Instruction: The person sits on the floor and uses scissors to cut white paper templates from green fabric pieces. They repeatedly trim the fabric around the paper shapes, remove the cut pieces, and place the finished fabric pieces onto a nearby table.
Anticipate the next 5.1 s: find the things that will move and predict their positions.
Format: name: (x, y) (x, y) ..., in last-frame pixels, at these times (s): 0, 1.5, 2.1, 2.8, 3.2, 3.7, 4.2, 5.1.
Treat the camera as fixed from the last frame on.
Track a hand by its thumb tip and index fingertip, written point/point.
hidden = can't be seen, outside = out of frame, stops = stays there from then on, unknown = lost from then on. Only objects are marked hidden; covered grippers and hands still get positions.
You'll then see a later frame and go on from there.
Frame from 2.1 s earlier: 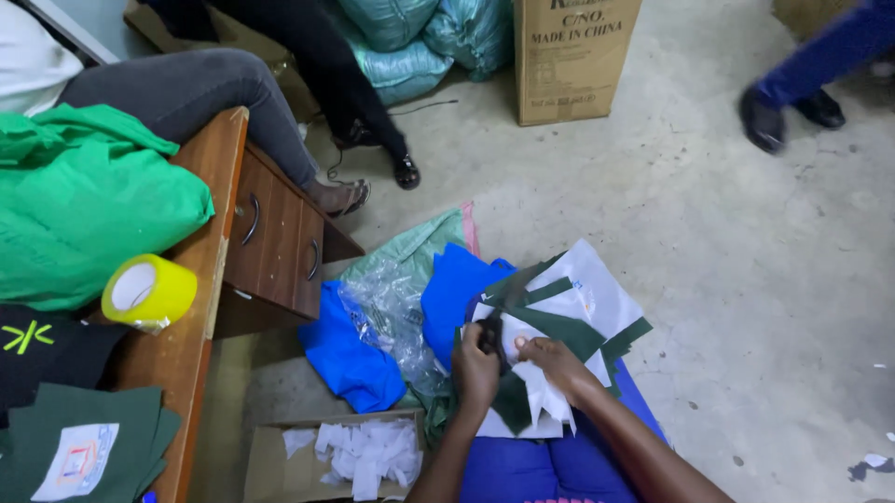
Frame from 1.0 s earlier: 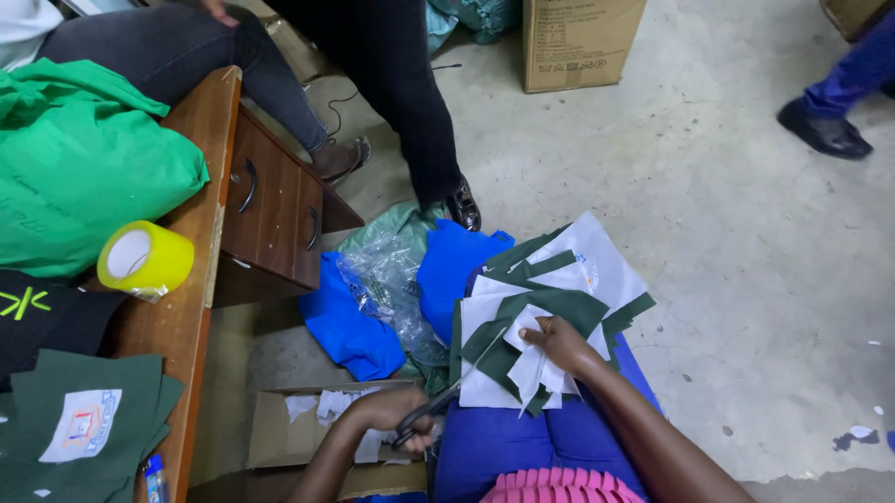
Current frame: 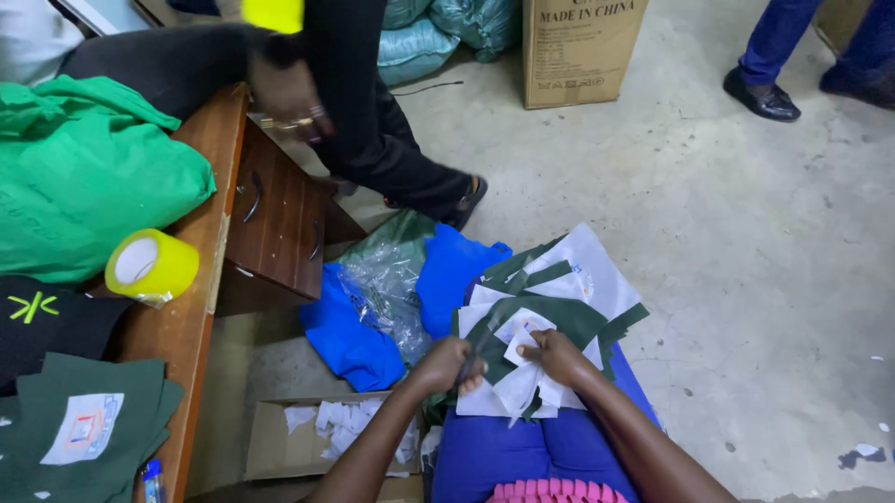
black-handled scissors: (478, 347) (323, 371) (395, 367) (259, 454) (359, 367) (451, 307) (451, 330) (456, 456)
green fabric piece with white backing: (534, 340) (35, 454) stops
green fabric piece with white backing: hidden (476, 362) (476, 362) (476, 368) (487, 363) (495, 359) (505, 359) (502, 344)
bunch of white paper scraps: (523, 388) (563, 367) (467, 422) (316, 438) (337, 423) (337, 423) hidden hidden
left hand: (476, 362)/(478, 375) (344, 382)/(341, 382) (438, 402)/(425, 391) (274, 448)/(244, 451) (382, 371)/(379, 375) (459, 349)/(449, 345) (484, 362)/(478, 355) outside
right hand: (523, 348)/(530, 359) (540, 353)/(530, 342) (431, 412)/(420, 387) (504, 355)/(495, 347) (507, 360)/(511, 326) (507, 360)/(508, 356) (485, 352)/(499, 367) (499, 336)/(505, 342)

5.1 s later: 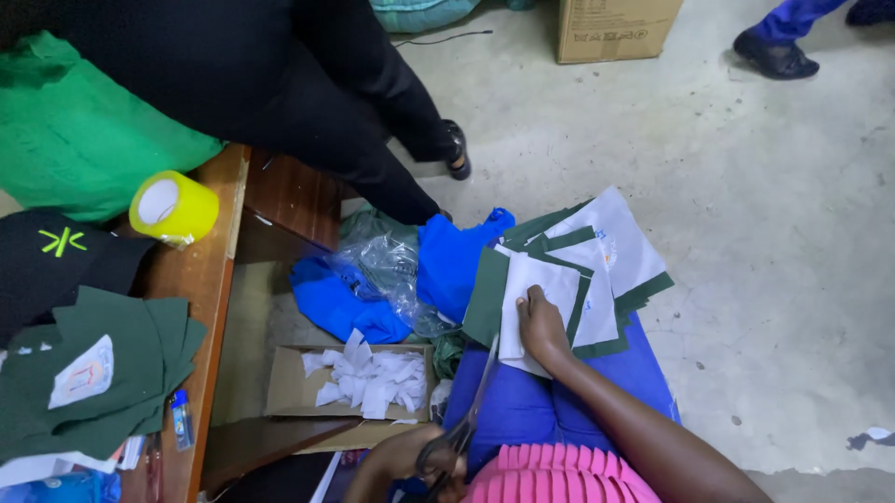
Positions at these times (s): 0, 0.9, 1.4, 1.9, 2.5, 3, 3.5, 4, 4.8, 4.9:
black-handled scissors: (471, 412) (494, 348) (444, 286) (490, 250) (523, 285) (512, 294) (464, 395) (497, 354) (508, 341) (508, 338)
green fabric piece with white backing: (524, 307) (522, 307) (510, 315) (508, 319) (536, 319) (548, 320) (543, 316) (548, 317) stops
left hand: (461, 469)/(454, 476) (497, 366)/(507, 379) (471, 312)/(473, 322) (495, 280)/(487, 269) (500, 308)/(495, 299) (522, 323)/(512, 311) (446, 443)/(445, 451) (485, 390)/(488, 407) (502, 372)/(508, 385) (502, 370)/(506, 383)
right hand: (521, 299)/(526, 306) (513, 310)/(519, 315) (532, 330)/(514, 323) (545, 326)/(550, 345) (539, 310)/(537, 300) (522, 302)/(518, 316) (527, 309)/(546, 326) (528, 312)/(544, 331) (530, 319)/(551, 335) (530, 321)/(551, 337)

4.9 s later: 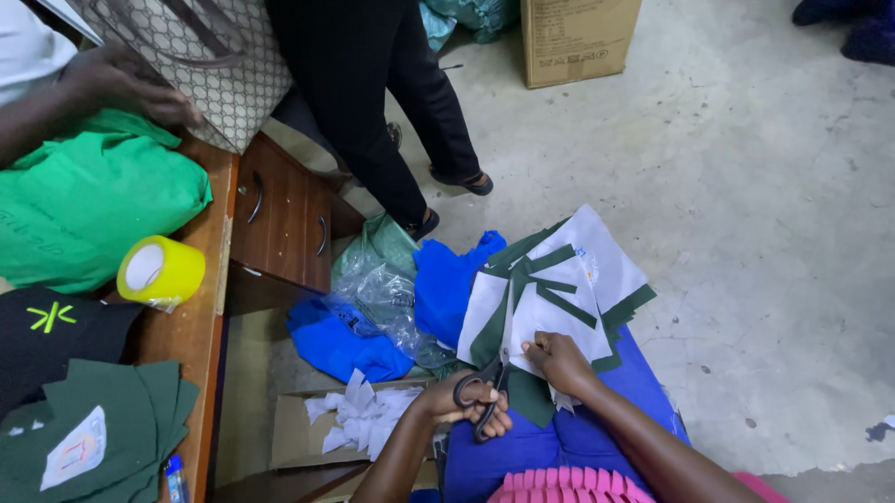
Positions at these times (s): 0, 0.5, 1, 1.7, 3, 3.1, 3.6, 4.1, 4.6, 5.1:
black-handled scissors: (502, 363) (510, 336) (498, 270) (511, 262) (516, 322) (498, 344) (495, 418) (521, 377) (520, 351) (482, 316)
green fabric piece with white backing: (541, 342) (546, 342) (529, 351) (527, 357) (540, 326) (537, 322) (541, 316) (545, 317) (539, 320) (537, 323)
bunch of white paper scraps: (564, 400) (569, 409) (572, 405) (568, 406) (563, 392) (563, 387) (552, 380) (555, 386) (556, 391) (561, 393)
left hand: (499, 397)/(505, 409) (506, 368)/(511, 382) (500, 306)/(496, 293) (511, 295)/(504, 283) (526, 354)/(513, 352) (517, 377)/(509, 383) (482, 472)/(490, 483) (527, 425)/(535, 436) (523, 384)/(542, 392) (504, 357)/(505, 372)
right hand: (523, 344)/(545, 358) (526, 358)/(548, 371) (557, 382)/(580, 380) (543, 366)/(567, 365) (533, 336)/(542, 342) (536, 330)/(555, 343) (541, 325)/(554, 333) (543, 327)/(554, 333) (539, 332)/(551, 338) (554, 342)/(538, 331)

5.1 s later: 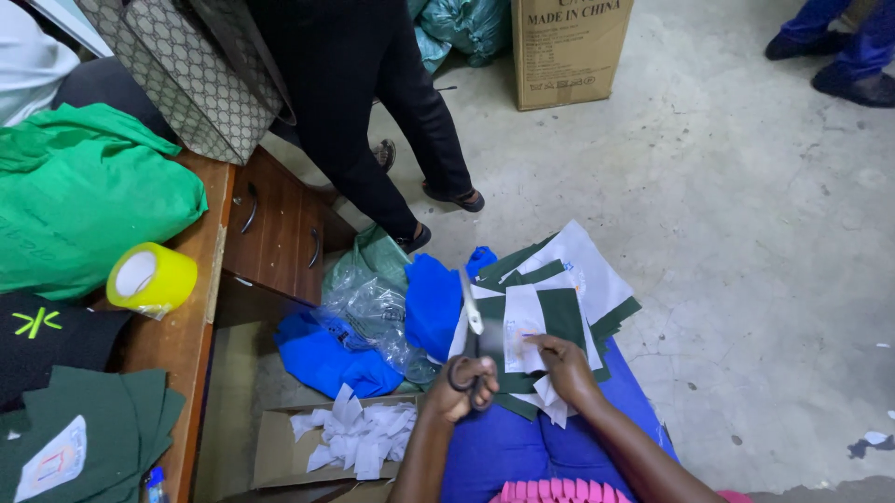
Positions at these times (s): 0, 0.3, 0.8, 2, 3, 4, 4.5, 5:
black-handled scissors: (474, 324) (465, 309) (508, 264) (488, 392) (498, 377) (494, 334) (476, 292) outside
green fabric piece with white backing: (527, 333) (522, 337) (522, 330) (536, 335) (535, 339) (531, 343) (524, 336) (89, 415)
bunch of white paper scraps: (551, 401) (547, 386) (555, 389) (545, 380) (552, 389) (551, 396) (556, 383) (540, 387)
left hand: (495, 365)/(496, 380) (490, 328)/(482, 320) (497, 286)/(494, 286) (484, 430)/(481, 440) (496, 416)/(491, 428) (504, 372)/(505, 386) (487, 330)/(473, 317) (64, 477)/(58, 484)
right hand: (544, 351)/(528, 340) (547, 340)/(537, 353) (547, 366)/(554, 355) (531, 329)/(534, 340) (532, 335)/(542, 356) (528, 347)/(531, 354) (562, 349)/(547, 342) (550, 355)/(553, 337)

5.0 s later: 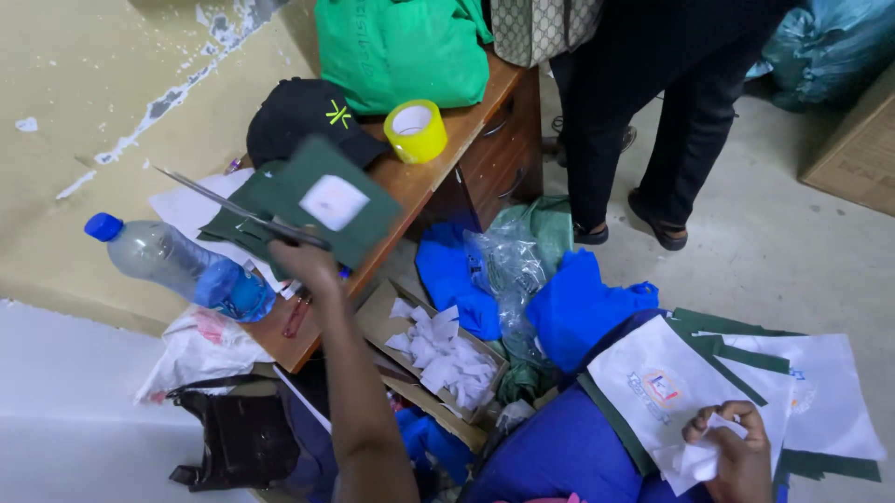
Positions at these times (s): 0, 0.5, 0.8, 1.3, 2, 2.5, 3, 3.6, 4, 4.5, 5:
black-handled scissors: (268, 224) (604, 360) (598, 341) (554, 334) (447, 341) (442, 320) (513, 317) (577, 335) (609, 373) (592, 391) (586, 434)
green fabric piece with white backing: (333, 203) (313, 204) stops
green fabric piece with white backing: (660, 391) (660, 391) (660, 391) (660, 391) (656, 392) (660, 395) (652, 386) (667, 383) (639, 371) (652, 369) (650, 360)
bunch of white paper scraps: (696, 456) (656, 417) (618, 385) (553, 353) (440, 335) (453, 325) (453, 325) hidden hidden hidden hidden
left hand: (304, 232)/(299, 234) (596, 370)/(601, 374) (609, 393)/(613, 384) (568, 378)/(566, 361) (455, 343)/(447, 337) (455, 337)/(448, 345) (515, 341)/(517, 341) (575, 372)/(578, 388) (597, 417)/(597, 431) (578, 427)/(577, 448) (554, 465)/(547, 488)
right hand: (708, 434)/(727, 423) (741, 377)/(719, 392) (669, 362)/(652, 370) (571, 361)/(567, 342) (639, 375)/(634, 369) (629, 417)/(647, 396) (623, 433)/(650, 415) (685, 383)/(691, 394) (635, 367)/(638, 364) (651, 353)/(654, 368) (657, 342)/(657, 354)

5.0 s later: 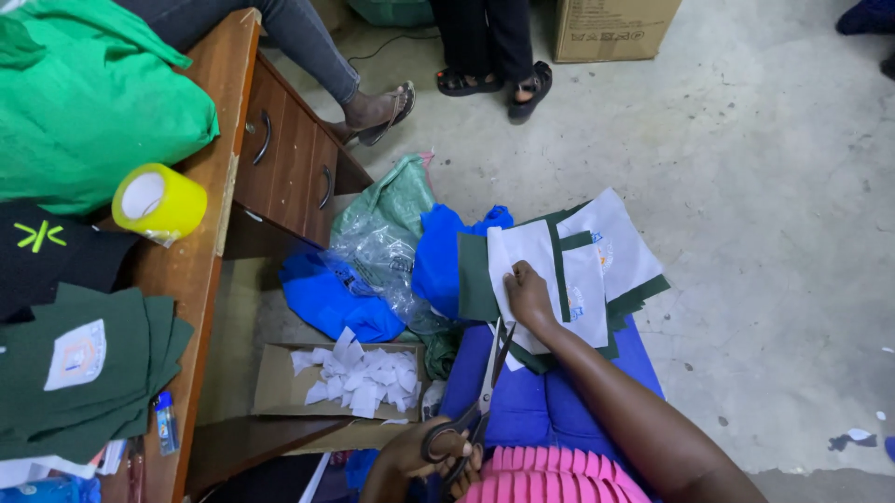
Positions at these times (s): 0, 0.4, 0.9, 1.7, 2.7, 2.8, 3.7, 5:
black-handled scissors: (485, 398) (491, 374) (493, 346) (445, 280) (446, 290) (465, 281) (469, 272) (467, 390)
green fabric piece with white backing: (515, 286) (516, 284) (511, 287) (501, 290) (495, 310) (504, 310) (518, 319) (509, 290)
white paper strip: hidden hidden hidden hidden (561, 349) (550, 361) (523, 360) (540, 347)
left hand: (472, 446)/(478, 467) (492, 415)/(499, 432) (502, 380)/(510, 395) (470, 303)/(473, 310) (466, 307)/(459, 305) (471, 314)/(465, 311) (490, 315)/(478, 300) (461, 436)/(461, 451)
right hand: (508, 273)/(513, 283) (513, 269)/(513, 279) (503, 281)/(505, 288) (504, 305)/(494, 294) (543, 311)/(536, 292) (522, 317)/(515, 316) (496, 309)/(508, 344) (497, 294)/(515, 311)

